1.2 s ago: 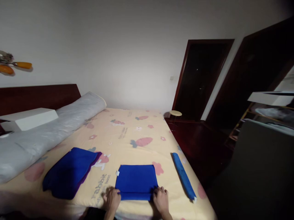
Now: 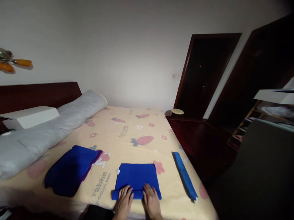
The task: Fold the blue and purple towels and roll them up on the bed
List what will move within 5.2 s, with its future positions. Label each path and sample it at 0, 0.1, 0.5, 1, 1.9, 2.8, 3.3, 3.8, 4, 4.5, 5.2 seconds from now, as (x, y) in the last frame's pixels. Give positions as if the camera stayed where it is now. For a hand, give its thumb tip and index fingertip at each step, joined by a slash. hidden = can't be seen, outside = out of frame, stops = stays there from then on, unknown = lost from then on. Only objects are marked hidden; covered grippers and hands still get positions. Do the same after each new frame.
left hand: (131, 195)/(133, 187) (125, 194)/(126, 186) (126, 194)/(132, 185) (126, 189)/(128, 179) (132, 184)/(137, 173) (131, 197)/(135, 187) (122, 200)/(130, 188) (122, 192)/(126, 188) (121, 191)/(126, 187) (130, 191)/(132, 184) (127, 188)/(128, 180)
right hand: (144, 193)/(142, 186) (150, 192)/(148, 185) (136, 196)/(133, 186) (150, 187)/(149, 180) (137, 183)/(136, 175) (146, 200)/(140, 190) (151, 197)/(147, 188) (153, 196)/(149, 191) (151, 194)/(148, 190) (142, 193)/(140, 185) (149, 187)/(148, 181)

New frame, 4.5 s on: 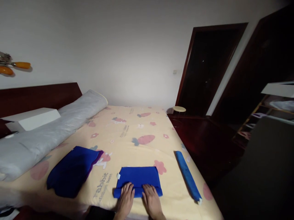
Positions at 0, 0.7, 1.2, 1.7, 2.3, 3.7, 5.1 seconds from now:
left hand: (132, 191)/(133, 185) (128, 188)/(129, 180) (132, 185)/(134, 176) (133, 182)/(136, 173) (126, 175)/(127, 168) (126, 192)/(130, 184) (131, 183)/(133, 175)
right hand: (144, 194)/(141, 185) (150, 187)/(149, 182) (142, 184)/(141, 178) (140, 184)/(137, 174) (151, 175)/(151, 169) (150, 193)/(148, 182) (141, 182)/(140, 175)

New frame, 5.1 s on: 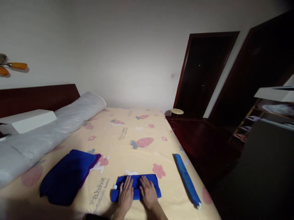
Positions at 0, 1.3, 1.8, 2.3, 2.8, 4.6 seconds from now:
blue towel: (136, 187) (137, 184) (136, 191) (134, 189) (136, 188) (148, 188)
left hand: (130, 188)/(132, 179) (123, 197)/(130, 184) (127, 195)/(131, 187) (128, 190)/(127, 180) (132, 191)/(135, 180) (150, 209)/(144, 190)
right hand: (141, 187)/(139, 179) (149, 191)/(146, 185) (142, 195)/(139, 188) (140, 195)/(138, 183) (138, 190)/(135, 178) (145, 180)/(145, 175)

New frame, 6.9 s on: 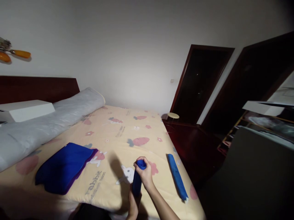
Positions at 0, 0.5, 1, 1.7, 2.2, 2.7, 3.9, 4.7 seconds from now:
blue towel: (138, 178) (135, 179) (140, 180) (173, 165) (169, 170) (169, 168) (170, 174) (170, 174)
blue towel: (64, 167) (64, 167) (64, 167) (64, 167) (64, 167) (64, 167) (64, 163) (122, 170)
right hand: (134, 163)/(137, 162) (131, 167)/(133, 164) (140, 166)/(141, 165) (172, 161)/(169, 160) (173, 194)/(167, 187) (169, 190)/(166, 182) (170, 189)/(165, 179) (135, 182)/(135, 188)

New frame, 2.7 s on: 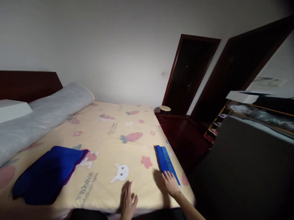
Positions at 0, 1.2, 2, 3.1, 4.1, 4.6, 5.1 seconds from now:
blue towel: (162, 163) (163, 169) stops
blue towel: (47, 174) (46, 171) (115, 170) (116, 170) (130, 162) (130, 150) (128, 174)
left hand: (133, 195)/(131, 182) (56, 179)/(56, 175) (130, 182)/(129, 180) (131, 182)/(126, 185) (119, 146)/(117, 147) (113, 141)/(106, 135) (111, 179)/(108, 176)
right hand: (163, 181)/(160, 174) (164, 180)/(160, 171) (130, 179)/(130, 184) (131, 186)/(132, 187) (145, 152)/(146, 145) (150, 146)/(151, 139) (149, 186)/(148, 179)

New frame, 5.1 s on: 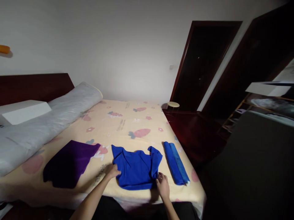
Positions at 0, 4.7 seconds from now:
blue towel: (137, 167) (131, 169)
left hand: (121, 172)/(119, 168) (83, 181)/(79, 180)
right hand: (158, 180)/(157, 173) (182, 194)/(179, 191)

